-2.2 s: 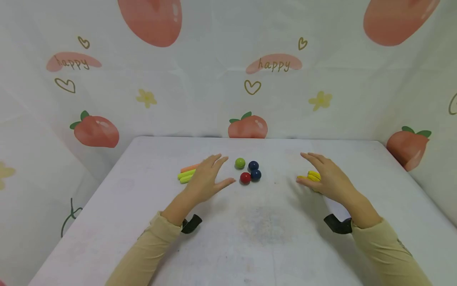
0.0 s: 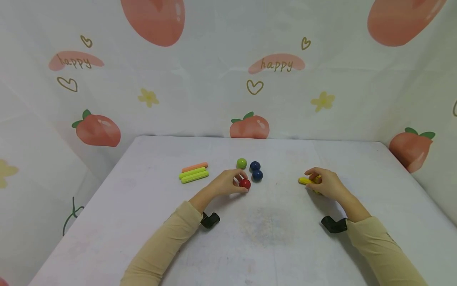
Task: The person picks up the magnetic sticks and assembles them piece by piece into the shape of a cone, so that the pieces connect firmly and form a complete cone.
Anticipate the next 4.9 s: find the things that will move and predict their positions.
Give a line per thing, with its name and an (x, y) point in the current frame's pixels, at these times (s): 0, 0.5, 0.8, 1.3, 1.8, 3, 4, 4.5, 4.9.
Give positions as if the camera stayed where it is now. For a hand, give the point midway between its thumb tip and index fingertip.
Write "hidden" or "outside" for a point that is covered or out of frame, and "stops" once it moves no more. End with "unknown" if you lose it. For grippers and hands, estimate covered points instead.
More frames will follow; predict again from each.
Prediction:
red magnetic ball: (245, 184) (245, 188) (247, 189) (250, 192) (254, 195) (255, 199) (260, 201) (267, 201) (270, 204)
curved yellow magnetic stick: (307, 182) (305, 183) (300, 183) (284, 188) (274, 195) (272, 207) (262, 222) (259, 215) (257, 215)
left hand: (245, 186) (246, 190) (247, 190) (250, 194) (254, 197) (254, 201) (256, 201) (252, 214) (247, 217)
right hand: (306, 181) (304, 185) (299, 185) (282, 190) (271, 197) (265, 205) (258, 204) (265, 204) (270, 208)

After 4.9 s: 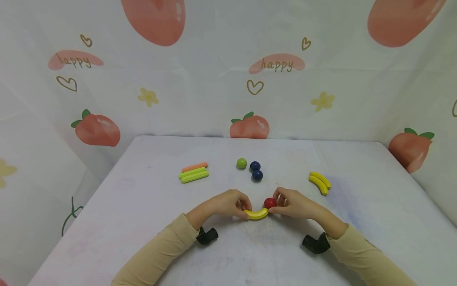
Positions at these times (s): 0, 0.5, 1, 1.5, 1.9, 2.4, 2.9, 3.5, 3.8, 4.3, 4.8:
curved yellow magnetic stick: (319, 184) (319, 184) (319, 184) (318, 184) (318, 184) (317, 184) (313, 183) (297, 186) (290, 189) (283, 190) (281, 193)
right hand: (270, 208) (281, 200) (306, 182) (315, 182) (315, 183) (314, 184) (309, 182) (292, 184) (287, 186) (280, 185) (277, 188)

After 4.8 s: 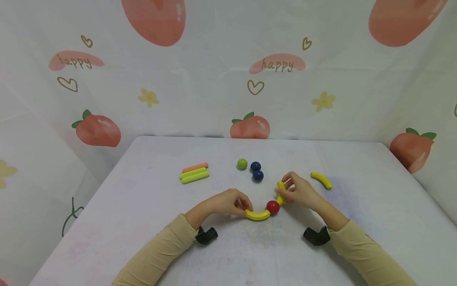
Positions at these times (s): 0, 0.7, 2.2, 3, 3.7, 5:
curved yellow magnetic stick: (258, 216) (263, 221) (272, 226) stops
curved yellow magnetic stick: (282, 193) (278, 194) (271, 196) stops
dark blue magnetic ball: (258, 176) (258, 176) (258, 176) (258, 176) (254, 181) (250, 194)
left hand: (248, 216) (252, 220) (254, 211) (258, 178) (255, 182) (251, 196)
right hand: (278, 188) (272, 193) (269, 202) stops

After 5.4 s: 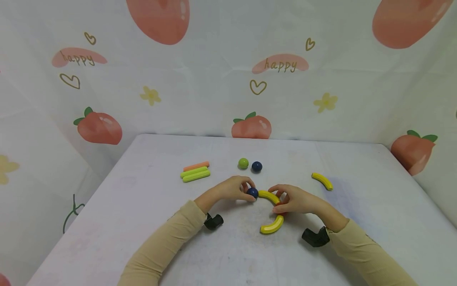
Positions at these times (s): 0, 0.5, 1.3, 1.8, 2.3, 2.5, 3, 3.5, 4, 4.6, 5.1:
red magnetic ball: (281, 210) (282, 210) (278, 213) (266, 220) (255, 226) (254, 225) (255, 217) (252, 219) (248, 220) stops
curved yellow magnetic stick: (273, 227) (275, 227) (266, 228) (247, 226) (236, 220) (236, 219) (241, 206) stops
curved yellow magnetic stick: (271, 196) (271, 196) (269, 197) (269, 204) (268, 215) (269, 216) (272, 216) (270, 219) (267, 222) stops
dark blue magnetic ball: (252, 194) (252, 194) (253, 191) (258, 190) (265, 196) (267, 197) (277, 198) (277, 201) (275, 205) stops
left hand: (253, 196) (252, 196) (253, 193) (255, 192) (262, 194) (262, 193) (247, 189) (243, 200) stops
right hand: (269, 203) (269, 203) (267, 201) (266, 202) (264, 198) (265, 199) (275, 201) (276, 204) (274, 208) (287, 192) (314, 176)

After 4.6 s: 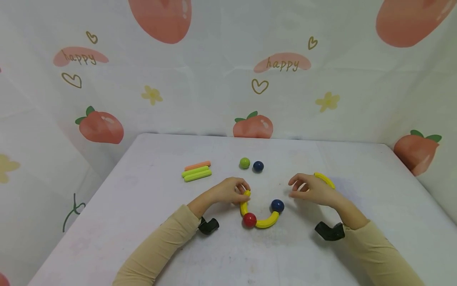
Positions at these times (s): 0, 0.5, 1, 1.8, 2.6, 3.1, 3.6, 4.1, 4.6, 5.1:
curved yellow magnetic stick: (326, 179) (324, 177) (325, 180) (317, 181) (305, 184) (296, 187) (290, 189) (288, 190) (286, 190) (280, 188)
right hand: (289, 192) (316, 177) (324, 181) (315, 183) (302, 185) (291, 187) (285, 190) (283, 190) (282, 190) (273, 193)

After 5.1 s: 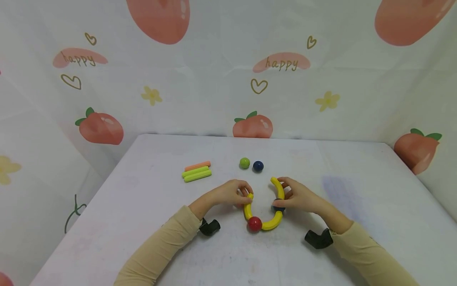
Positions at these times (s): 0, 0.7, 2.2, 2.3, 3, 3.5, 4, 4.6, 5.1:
red magnetic ball: (254, 224) (259, 226) (270, 226) stops
curved yellow magnetic stick: (274, 222) (278, 222) (286, 221) stops
curved yellow magnetic stick: (280, 188) (270, 191) stops
green magnetic ball: (244, 163) (244, 163) (244, 163) (244, 163) (245, 164) (245, 167) (244, 172) (245, 180) (247, 184)
left hand: (250, 200) (252, 201) (245, 175) (243, 171) (246, 164) (245, 167) (244, 173) (246, 181) (246, 185)

